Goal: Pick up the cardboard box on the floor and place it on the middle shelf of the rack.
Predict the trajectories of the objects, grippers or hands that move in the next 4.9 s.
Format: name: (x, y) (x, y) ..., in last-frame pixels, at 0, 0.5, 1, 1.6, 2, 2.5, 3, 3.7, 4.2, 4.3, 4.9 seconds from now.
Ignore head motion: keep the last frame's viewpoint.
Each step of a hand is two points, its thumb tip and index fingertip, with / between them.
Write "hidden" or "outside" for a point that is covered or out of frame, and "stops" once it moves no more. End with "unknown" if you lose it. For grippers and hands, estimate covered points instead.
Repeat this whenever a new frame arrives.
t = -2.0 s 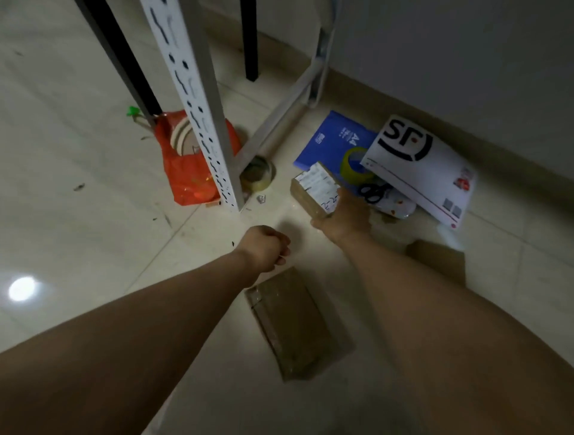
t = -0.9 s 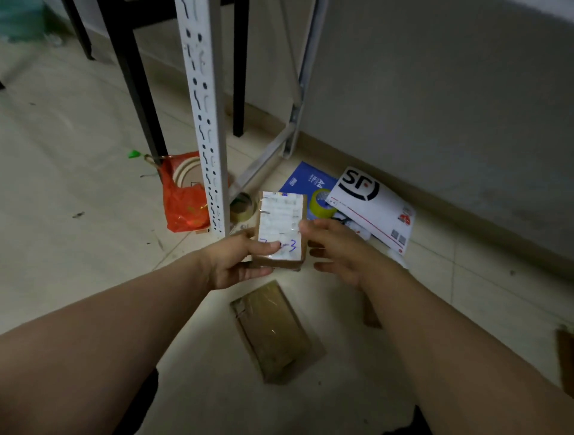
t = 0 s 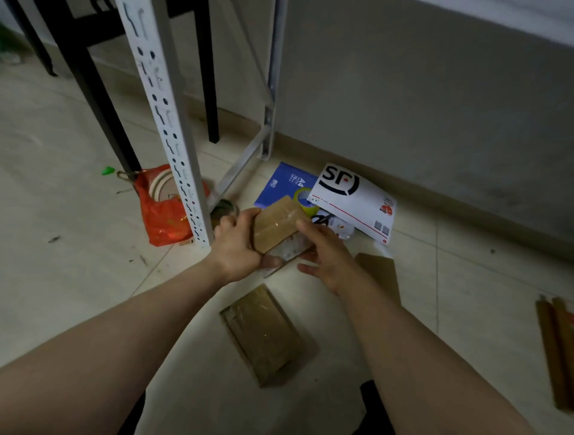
small cardboard box marked 2-2-3: (282, 233) (253, 257) (296, 228) hidden hidden hidden hidden hidden hidden hidden hidden
left hand: (281, 259)/(258, 208) (243, 258)/(251, 265) (277, 232)/(268, 233) unknown
right hand: (293, 224)/(297, 225) (265, 235)/(264, 243) (335, 221)/(331, 237) unknown

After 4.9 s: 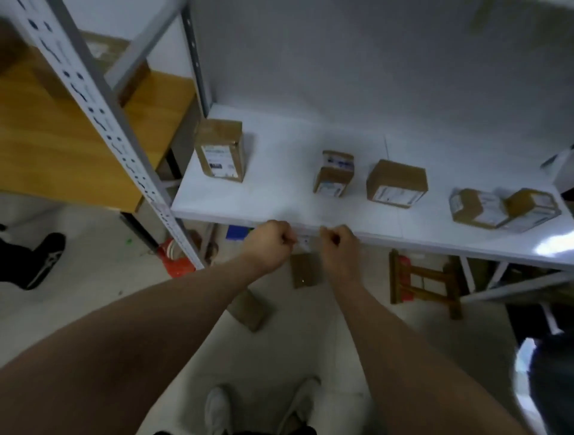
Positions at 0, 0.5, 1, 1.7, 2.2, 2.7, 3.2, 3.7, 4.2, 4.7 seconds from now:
flat taped cardboard box with yellow-white label: (249, 309) (249, 309) (248, 309) (260, 319) (257, 306) (256, 262) (293, 226) (282, 216) (280, 149) (281, 159)
left hand: (289, 242)/(295, 243) (239, 296)/(242, 295) (244, 291)/(233, 291) (248, 304)/(244, 305) (230, 293)/(247, 271) (214, 208)/(233, 221) (251, 195)/(263, 181) (230, 221)/(240, 203) (232, 140)/(241, 128) (246, 148)/(249, 138)
right hand: (323, 230)/(326, 244) (277, 303)/(275, 308) (262, 311)/(262, 315) (277, 316)/(277, 315) (261, 290)/(270, 272) (263, 230)/(262, 231) (290, 180)/(294, 167) (290, 220)/(290, 197) (301, 151)/(297, 134) (295, 154)/(295, 143)

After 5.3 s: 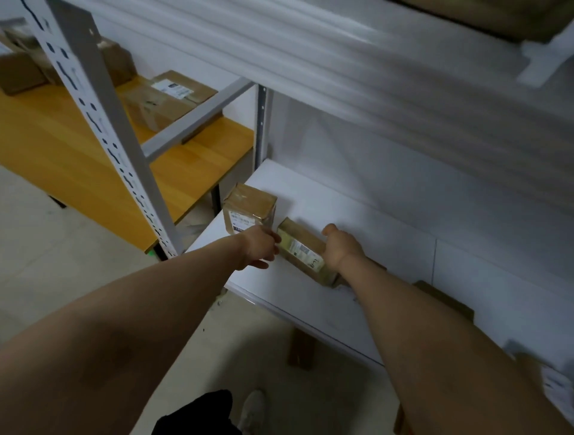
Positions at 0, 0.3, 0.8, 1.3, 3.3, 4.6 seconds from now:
flat cardboard box with large white label: (301, 349) (301, 349) (301, 349) (301, 349) (286, 368) outside
left hand: (272, 249)/(280, 243) (291, 227)/(296, 242) (248, 292)/(251, 301) (274, 359)/(266, 373) (286, 381)/(278, 357) (365, 318)/(364, 399)
right hand: (329, 248)/(327, 234) (330, 245)/(328, 253) (284, 304)/(284, 315) (329, 407)/(326, 418) (289, 392)/(286, 388) outside

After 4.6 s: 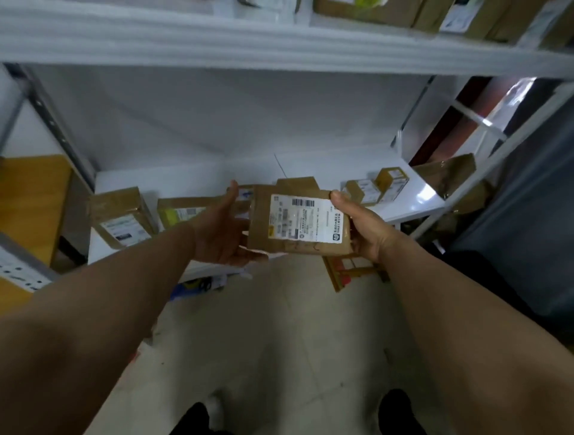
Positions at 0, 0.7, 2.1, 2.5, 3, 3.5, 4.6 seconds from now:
flat cardboard box with large white label: (300, 221) (302, 232) (354, 253) (370, 220) (353, 171) (345, 181) (337, 190)
left hand: (237, 181)/(271, 230) (301, 196)/(307, 173) (324, 258)/(323, 238) (346, 217)/(348, 198) (317, 179)/(324, 171) (316, 180)/(315, 173) (307, 201)/(300, 191)
right hand: (329, 196)/(317, 212) (351, 208)/(356, 179) (379, 257)/(375, 220) (382, 225)/(373, 200) (365, 180)/(362, 161) (355, 181)/(347, 168) (341, 183)/(331, 173)

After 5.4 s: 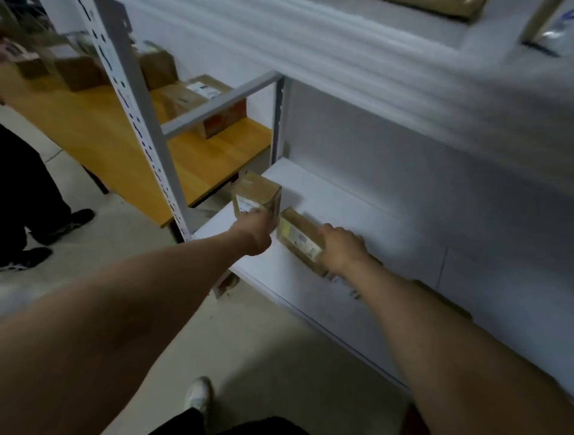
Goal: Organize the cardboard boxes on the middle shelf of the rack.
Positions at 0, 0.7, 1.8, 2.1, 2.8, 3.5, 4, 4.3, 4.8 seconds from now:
flat taped cardboard box with yellow-white label: (303, 240) (305, 236) (292, 220) (290, 220) (298, 220) stops
flat cardboard box with large white label: hidden hidden hidden hidden (486, 372) (486, 372) (486, 372) (486, 372) (501, 373)
small cardboard box with blue-printed tape: (349, 270) (349, 270) (352, 272) (347, 262) (348, 249) stops
brown cardboard box with narrow white side label: (443, 299) (443, 299) (443, 299) (443, 299) (426, 313) (404, 290) (387, 282) (387, 278) (387, 268)
left hand: (261, 235)/(268, 215) (250, 209)/(271, 181) (324, 251)/(349, 231) (317, 257)/(346, 232) (367, 291)/(409, 276) (364, 290)/(396, 291) (352, 284)/(376, 285) (383, 307)/(402, 308) (452, 348)/(502, 345)
right hand: (318, 255)/(324, 236) (303, 236)/(306, 224) (334, 280)/(359, 247) (341, 270)/(355, 240) (419, 320)/(418, 301) (412, 325)/(418, 302) (391, 318)/(400, 298) (406, 324)/(408, 305) (505, 385)/(525, 363)

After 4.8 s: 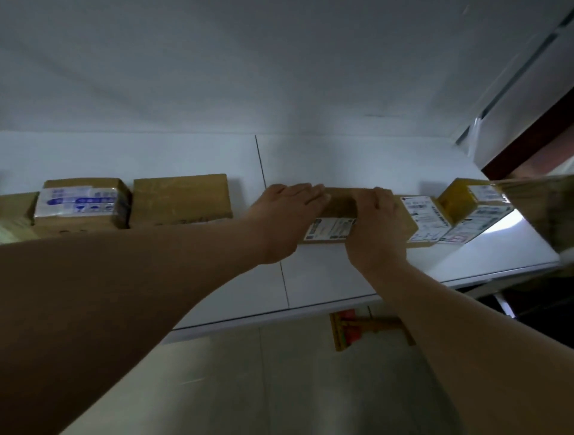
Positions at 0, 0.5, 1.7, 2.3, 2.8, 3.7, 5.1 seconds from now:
flat cardboard box with large white label: (343, 215) (308, 213) (295, 198) (295, 198) (295, 198) (295, 198) hidden
small cardboard box with white top label: (423, 221) (423, 221) (411, 220) (354, 205) (357, 195) (350, 193) (350, 193)
small yellow-brown box with white labels: (474, 209) (474, 209) (474, 209) (474, 209) (474, 209) (397, 193) (497, 233)
left hand: (291, 228)/(328, 185) (246, 206)/(284, 191) (379, 232)/(411, 214) (337, 216)/(344, 205) (388, 228)/(405, 206) (371, 221)/(384, 203) (382, 289)/(363, 276)
right hand: (355, 226)/(358, 190) (316, 210)/(319, 185) (425, 249)/(418, 218) (368, 232)/(356, 197) (417, 222)/(426, 194) (397, 198)/(424, 175) (398, 258)/(397, 293)

